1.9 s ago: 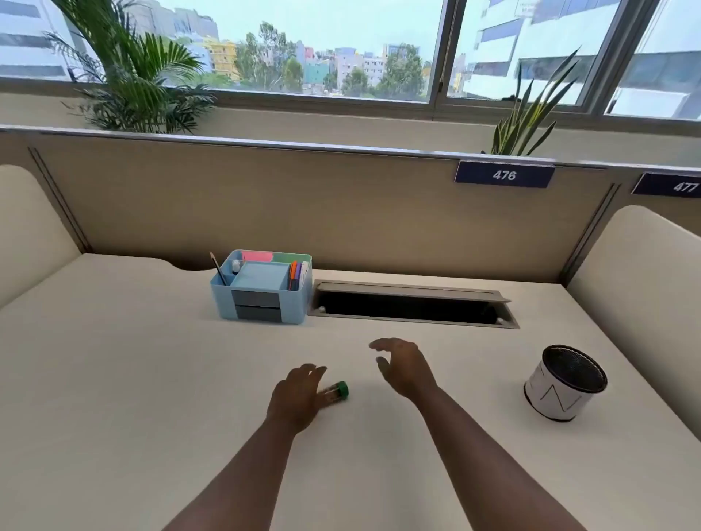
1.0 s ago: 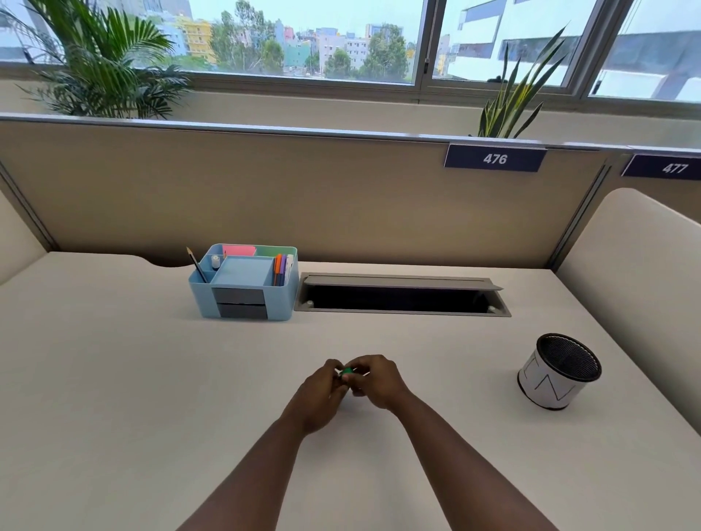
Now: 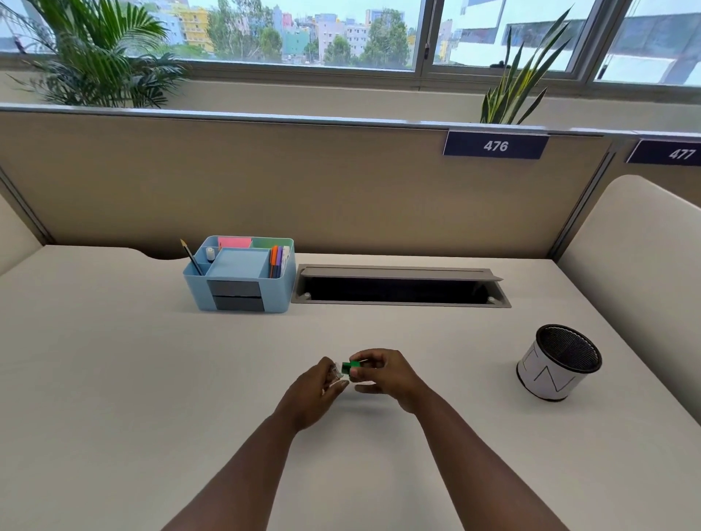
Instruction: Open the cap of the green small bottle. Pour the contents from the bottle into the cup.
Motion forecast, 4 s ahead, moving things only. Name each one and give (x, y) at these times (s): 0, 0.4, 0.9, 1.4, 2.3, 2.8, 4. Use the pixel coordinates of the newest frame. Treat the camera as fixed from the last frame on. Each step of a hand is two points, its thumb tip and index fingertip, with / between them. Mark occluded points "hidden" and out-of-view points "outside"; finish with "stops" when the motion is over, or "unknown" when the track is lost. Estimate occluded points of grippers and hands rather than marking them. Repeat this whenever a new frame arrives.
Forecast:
small clear bottle: (334, 374) (326, 371) (372, 348) (470, 319) (603, 353) (597, 354) (599, 343)
green bottle cap: (350, 367) (370, 385) (372, 391) stops
left hand: (346, 379)/(336, 380) (335, 376)/(333, 364) (378, 343)/(369, 332) (467, 331)/(446, 309) (535, 391)/(554, 349) (526, 393)/(555, 351) (529, 387)/(558, 349)
right hand: (351, 373)/(349, 364) (366, 400)/(363, 381) (384, 363)/(383, 354) (479, 337)/(471, 327) (610, 359)/(617, 351) (603, 363)/(604, 345) (611, 351)/(617, 330)

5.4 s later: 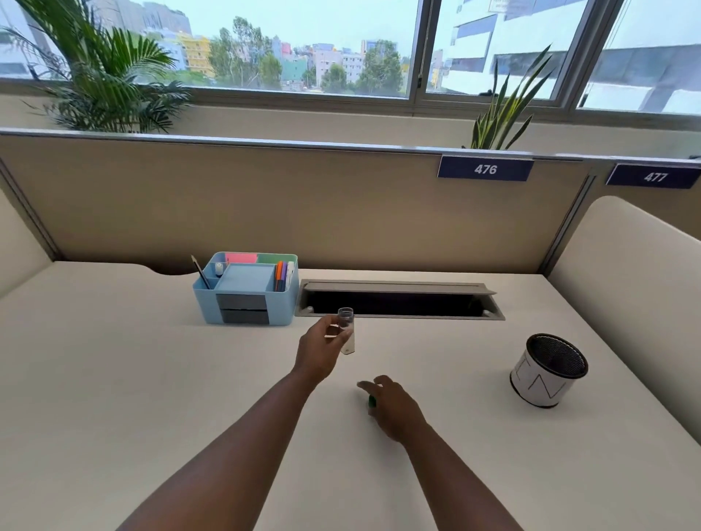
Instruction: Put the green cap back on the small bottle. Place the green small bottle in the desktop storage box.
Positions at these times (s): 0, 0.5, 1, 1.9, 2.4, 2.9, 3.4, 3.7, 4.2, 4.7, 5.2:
small clear bottle: (346, 331) (333, 343) (353, 347) (347, 340) (350, 341) (349, 338) (345, 341) (328, 342) (303, 342) (267, 311) (235, 280)
green bottle cap: (372, 402) (368, 367) (363, 328) (358, 332) (362, 342) (363, 335) (351, 331) (344, 326) (314, 325) (280, 299) (245, 270)
left hand: (349, 328)/(343, 318) (332, 338)/(334, 337) (351, 347)/(357, 340) (345, 329)/(355, 353) (358, 344)/(355, 346) (360, 342)/(356, 342) (361, 326)/(360, 351) (353, 328)/(356, 347) (312, 317)/(316, 332) (204, 322)/(194, 289) (198, 314)/(197, 284)
right hand: (374, 402)/(358, 380) (371, 360)/(372, 352) (364, 323)/(369, 322) (363, 340)/(356, 318) (361, 341)/(359, 338) (361, 336)/(359, 333) (358, 321)/(348, 335) (353, 321)/(339, 332) (312, 335)/(307, 315) (277, 309)/(286, 291) (246, 277)/(252, 263)

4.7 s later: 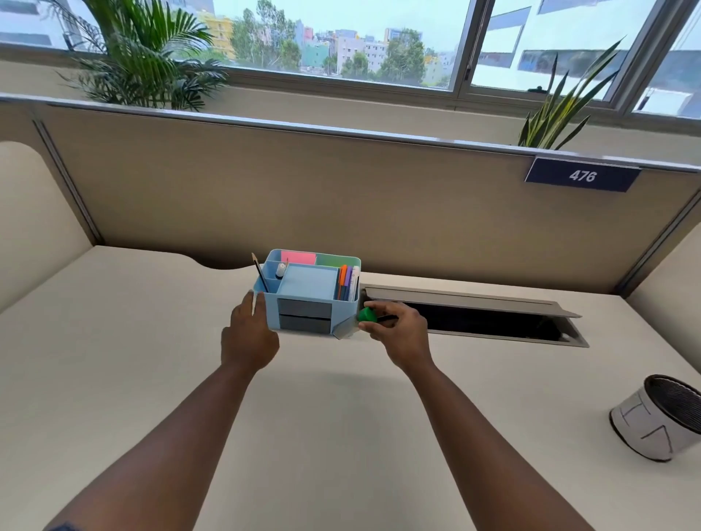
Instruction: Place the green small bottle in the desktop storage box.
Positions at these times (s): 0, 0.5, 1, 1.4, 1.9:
small clear bottle: (346, 326) (306, 286) (274, 280) hidden hidden
green bottle cap: (366, 315) (324, 278) (286, 271) (269, 286) hidden
left hand: (268, 331)/(258, 292) (257, 319)/(257, 285) stops
right hand: (359, 325)/(366, 304) (319, 284)/(325, 268) (283, 278)/(283, 260) (271, 294)/(268, 275) (285, 305)/(274, 276)

